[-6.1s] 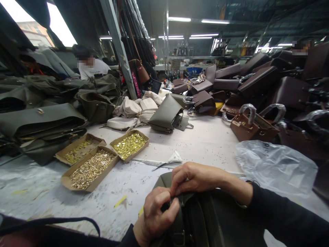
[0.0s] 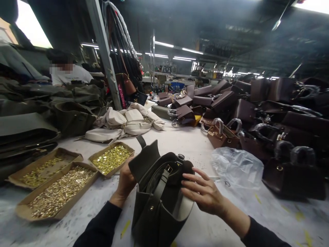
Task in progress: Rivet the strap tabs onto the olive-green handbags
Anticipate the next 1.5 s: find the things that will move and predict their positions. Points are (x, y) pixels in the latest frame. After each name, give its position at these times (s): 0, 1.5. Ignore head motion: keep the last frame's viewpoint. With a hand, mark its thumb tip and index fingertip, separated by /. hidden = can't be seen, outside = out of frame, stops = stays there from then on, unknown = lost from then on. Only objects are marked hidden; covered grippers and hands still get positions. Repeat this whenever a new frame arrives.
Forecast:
olive-green handbag: (159, 198) outside
left hand: (141, 165)/(143, 162) (110, 210)/(128, 191)
right hand: (191, 193)/(183, 193) outside

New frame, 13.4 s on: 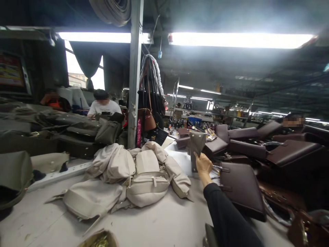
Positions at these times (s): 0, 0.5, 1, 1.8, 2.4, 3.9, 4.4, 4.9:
olive-green handbag: (211, 237) (211, 237) (211, 237) outside hidden hidden hidden hidden
olive-green handbag: (197, 148) (178, 183) (201, 202) stops
right hand: (196, 153)/(199, 157) (199, 199)/(194, 191) unknown

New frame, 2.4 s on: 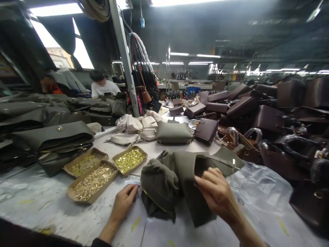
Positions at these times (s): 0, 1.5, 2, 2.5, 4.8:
olive-green handbag: (196, 187) (177, 195) (181, 200) (188, 203) (173, 216)
olive fabric zipper pouch: (158, 189) hidden hidden (145, 209) (142, 193)
right hand: (198, 181)/(193, 182) (147, 240)/(153, 212) (175, 208)/(184, 194) (217, 191)/(218, 190) (179, 162)/(175, 166)

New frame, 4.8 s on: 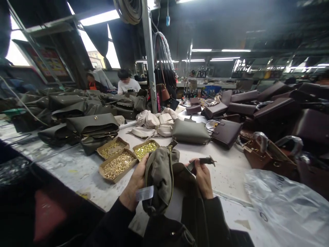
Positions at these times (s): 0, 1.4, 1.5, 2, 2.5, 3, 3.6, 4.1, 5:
olive-green handbag: (186, 209) (201, 225) (202, 227) (182, 211) (187, 214) (193, 226) (203, 216) (206, 221) (193, 216)
olive fabric zipper pouch: (158, 182) (179, 199) (180, 200) (164, 233) (161, 235) (173, 210) (182, 192) (184, 199) (177, 198)
left hand: (154, 155)/(161, 155) (178, 245)/(179, 219) (173, 233)/(179, 221) (174, 207)/(172, 208) (173, 225)/(180, 204) (165, 191)/(171, 163) (174, 175)/(174, 156) (182, 180)/(174, 162) (169, 181)/(170, 178)
right hand: (196, 160)/(191, 163) (194, 157)/(187, 162) (194, 157)/(188, 162) (190, 159)/(183, 163) (195, 162)/(186, 165) (196, 166)/(188, 166) (207, 171)/(189, 169) (191, 182)/(187, 173) (181, 192)/(181, 183)

